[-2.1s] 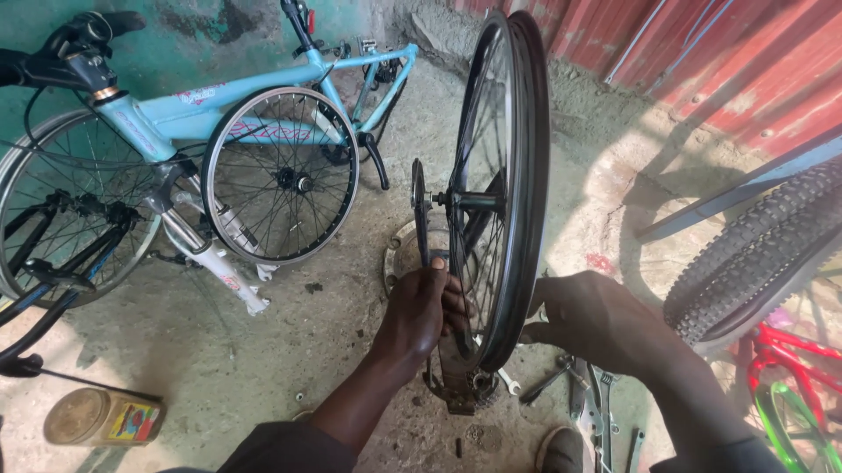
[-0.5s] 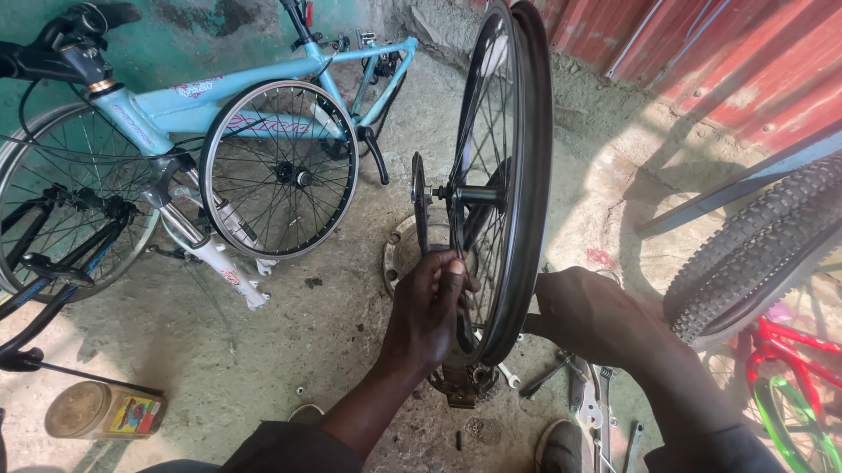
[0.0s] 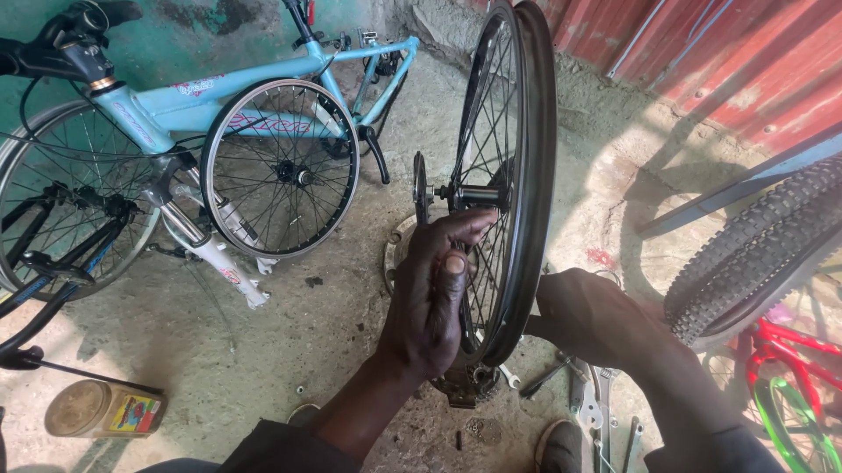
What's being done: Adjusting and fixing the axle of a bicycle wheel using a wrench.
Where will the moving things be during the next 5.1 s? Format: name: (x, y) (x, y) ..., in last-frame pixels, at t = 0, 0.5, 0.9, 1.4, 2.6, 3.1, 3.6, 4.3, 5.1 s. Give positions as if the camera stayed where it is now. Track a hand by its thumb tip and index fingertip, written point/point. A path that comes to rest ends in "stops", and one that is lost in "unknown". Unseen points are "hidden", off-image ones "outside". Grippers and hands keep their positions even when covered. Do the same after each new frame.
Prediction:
left hand: (456, 256)/(489, 215) (443, 259)/(451, 255) (422, 237)/(459, 246) (455, 248)/(481, 214) (436, 255)/(458, 251) (449, 261)/(474, 253) (462, 284)/(468, 253) (457, 278)/(452, 272) (455, 282)/(462, 273)

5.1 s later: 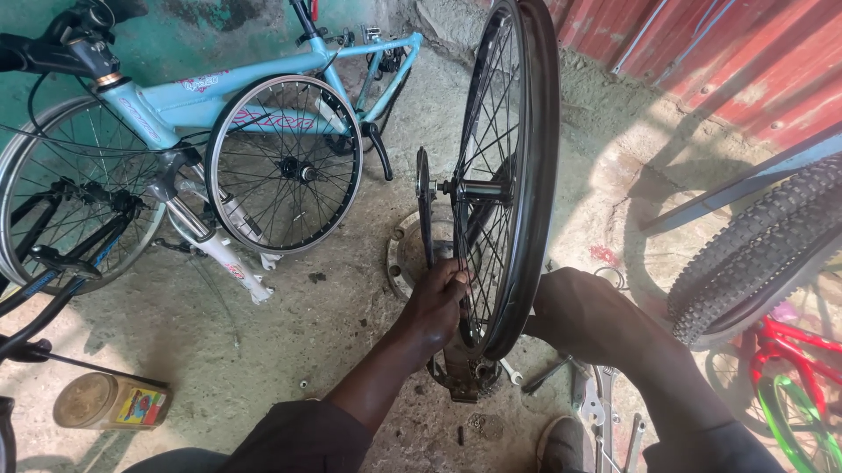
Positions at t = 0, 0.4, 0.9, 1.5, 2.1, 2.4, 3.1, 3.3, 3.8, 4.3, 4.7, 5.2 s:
black bicycle wheel without tire: (507, 184) (507, 182) (502, 182) (498, 178) (523, 170) (548, 166) (565, 163) (560, 163) stops
left hand: (458, 275)/(465, 267) (451, 276)/(466, 274) (474, 267)/(467, 274) (454, 251)/(467, 266) (457, 253)/(465, 247) (482, 271)/(483, 254) (484, 266)/(489, 265) (483, 267)/(488, 268) (484, 267)/(489, 271) (485, 268)/(487, 278) (486, 267)/(488, 279) (490, 269)/(492, 272)
right hand: (506, 318)/(547, 329) (505, 324)/(548, 335) (508, 319)/(530, 326) (514, 309)/(519, 313) (551, 291)/(550, 292) (538, 291)/(536, 290) (511, 289)/(508, 283) (494, 292)/(490, 285) (496, 292)/(491, 281) (478, 284)/(479, 273) (488, 285)/(487, 274) (485, 261)/(483, 250)

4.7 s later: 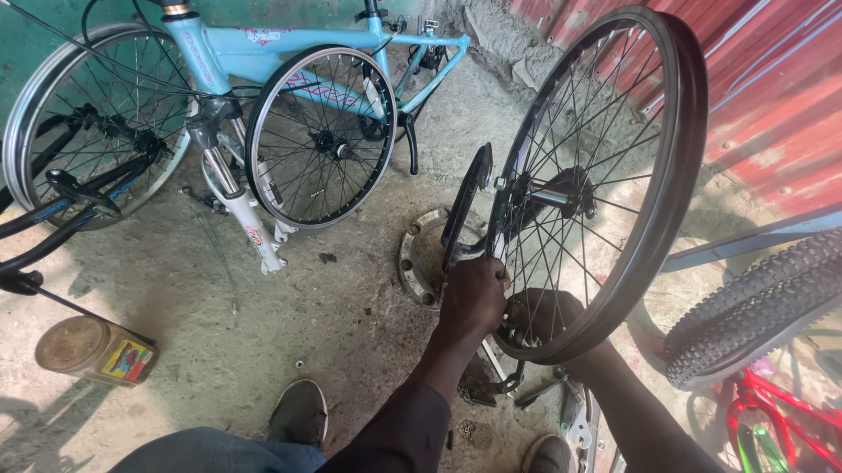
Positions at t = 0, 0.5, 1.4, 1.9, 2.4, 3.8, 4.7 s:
black bicycle wheel without tire: (595, 189) (595, 189) (574, 196) stops
small round metal spoke wrench: hidden (512, 301) (624, 246) (621, 255) hidden hidden hidden
left hand: (505, 278)/(505, 290) (508, 280)/(509, 284) outside (456, 301)/(454, 288) (433, 315)/(434, 313) (429, 306)/(415, 325) (444, 302)/(417, 294)
right hand: (515, 296)/(513, 285) (517, 272)/(514, 261) (643, 242)/(628, 230) (626, 248)/(603, 270) (573, 311)/(572, 309) (565, 321)/(564, 329) (545, 344)/(546, 348)

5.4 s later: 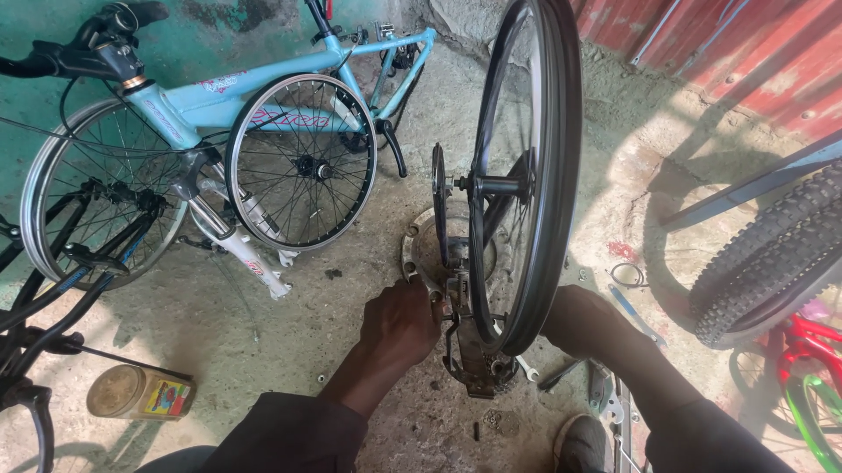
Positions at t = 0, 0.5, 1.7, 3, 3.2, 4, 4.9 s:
left hand: (439, 302)/(415, 301) (435, 286)/(428, 284) (460, 268)/(469, 263) (468, 265)/(466, 253) (470, 265)/(468, 257) (446, 234)/(453, 245) (234, 178)/(338, 168)
right hand: (548, 321)/(544, 325) (547, 316)/(544, 318) (561, 315)/(564, 327) (535, 368)/(543, 341) (533, 360)/(543, 335) (521, 369)/(525, 347) (561, 333)/(566, 308)

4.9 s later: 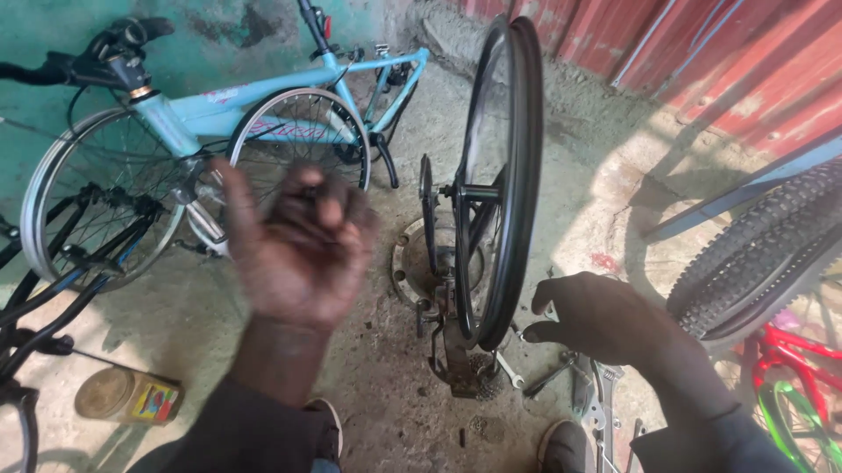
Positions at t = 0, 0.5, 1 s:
left hand: (234, 180)/(326, 172) (409, 228)/(420, 243) (430, 252)/(434, 264)
right hand: (535, 330)/(540, 308) (528, 348)/(530, 325) (517, 357)/(535, 341)

